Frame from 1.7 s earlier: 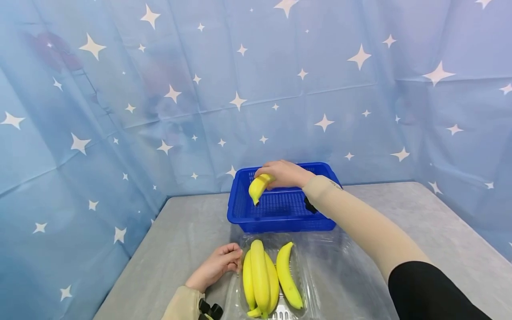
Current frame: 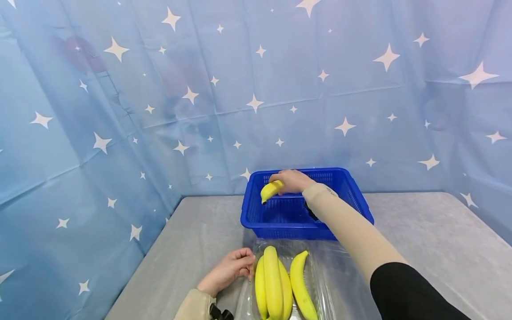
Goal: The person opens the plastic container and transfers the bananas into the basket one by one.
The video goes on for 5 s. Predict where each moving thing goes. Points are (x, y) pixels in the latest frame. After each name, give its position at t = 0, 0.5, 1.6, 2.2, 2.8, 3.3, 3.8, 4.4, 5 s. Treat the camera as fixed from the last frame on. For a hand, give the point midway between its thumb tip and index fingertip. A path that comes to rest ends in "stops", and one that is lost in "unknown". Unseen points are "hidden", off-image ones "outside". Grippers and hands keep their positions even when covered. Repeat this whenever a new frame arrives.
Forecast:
yellow banana: (271, 189) (272, 191) (273, 201) (275, 203) (275, 202) (274, 202) (271, 201) (279, 201) (279, 201)
right hand: (279, 189) (281, 192) (282, 201) (289, 201) (288, 199) (288, 203) (283, 206) (281, 198) (277, 209)

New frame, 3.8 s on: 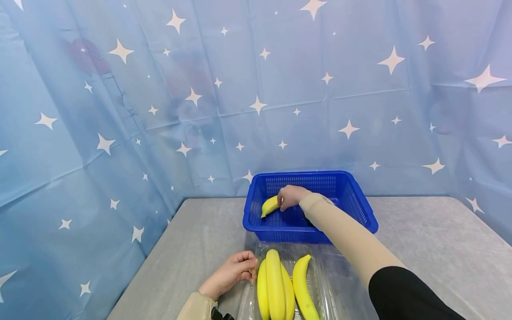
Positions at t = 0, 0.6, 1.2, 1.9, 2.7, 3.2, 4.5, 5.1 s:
yellow banana: (274, 204) (284, 210) stops
right hand: (286, 209) (284, 200) (280, 212) (278, 262) (281, 287) (280, 287) (283, 282) (283, 279)

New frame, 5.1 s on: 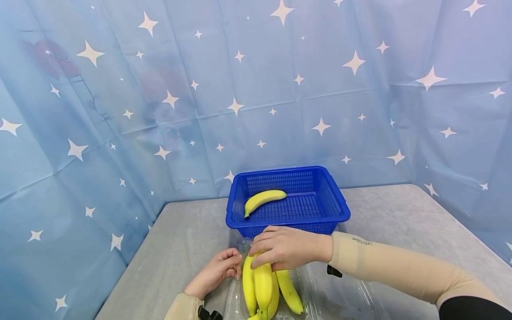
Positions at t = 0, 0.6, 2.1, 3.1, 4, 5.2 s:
yellow banana: (263, 281) (263, 276) (261, 230) (268, 195) (286, 177) (295, 179)
right hand: (266, 269) (266, 264) (269, 223) (278, 194) (292, 180) (300, 180)

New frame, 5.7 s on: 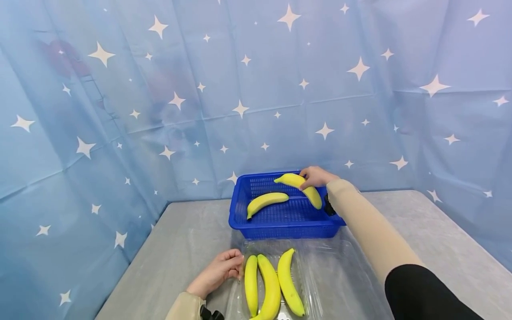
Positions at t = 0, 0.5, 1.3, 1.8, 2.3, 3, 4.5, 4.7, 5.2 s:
yellow banana: (301, 184) (305, 186) (306, 193) (307, 195) (308, 199) (314, 201) stops
right hand: (305, 183) (311, 187) (313, 196) (314, 199) (315, 199) (305, 184) (278, 250) (284, 260) (288, 273)

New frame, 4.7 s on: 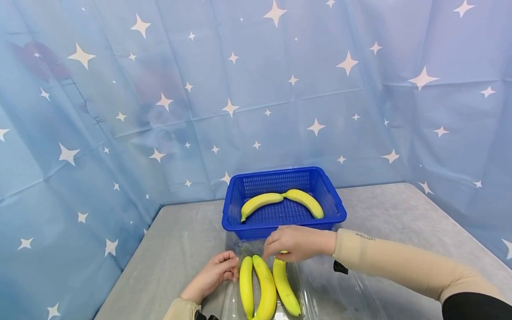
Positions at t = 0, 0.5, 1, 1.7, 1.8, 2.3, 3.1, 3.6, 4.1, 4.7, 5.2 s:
yellow banana: (282, 283) (282, 283) (282, 285) (284, 287) (284, 287) (284, 287) (282, 288) (282, 290) (280, 289) (275, 285) (270, 276)
right hand: (276, 260) (281, 273) (282, 278) (287, 282) (287, 282) (289, 281) (289, 282) (288, 282) (284, 281) (280, 278) (276, 270)

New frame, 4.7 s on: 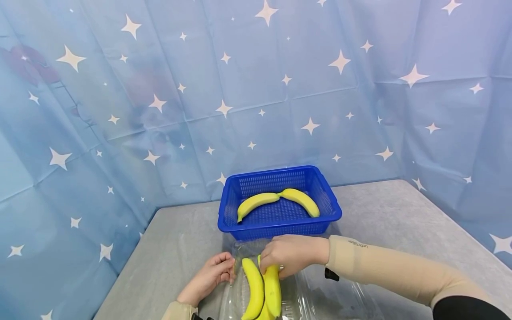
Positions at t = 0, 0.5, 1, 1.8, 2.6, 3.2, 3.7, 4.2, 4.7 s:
yellow banana: (272, 284) (267, 276) (262, 271) (259, 261) (256, 247) (257, 235) (254, 227) (251, 219) (249, 214)
right hand: (277, 278) (272, 270) (268, 266) (266, 256) (263, 242) (266, 231) (264, 224) (260, 217) (258, 213)

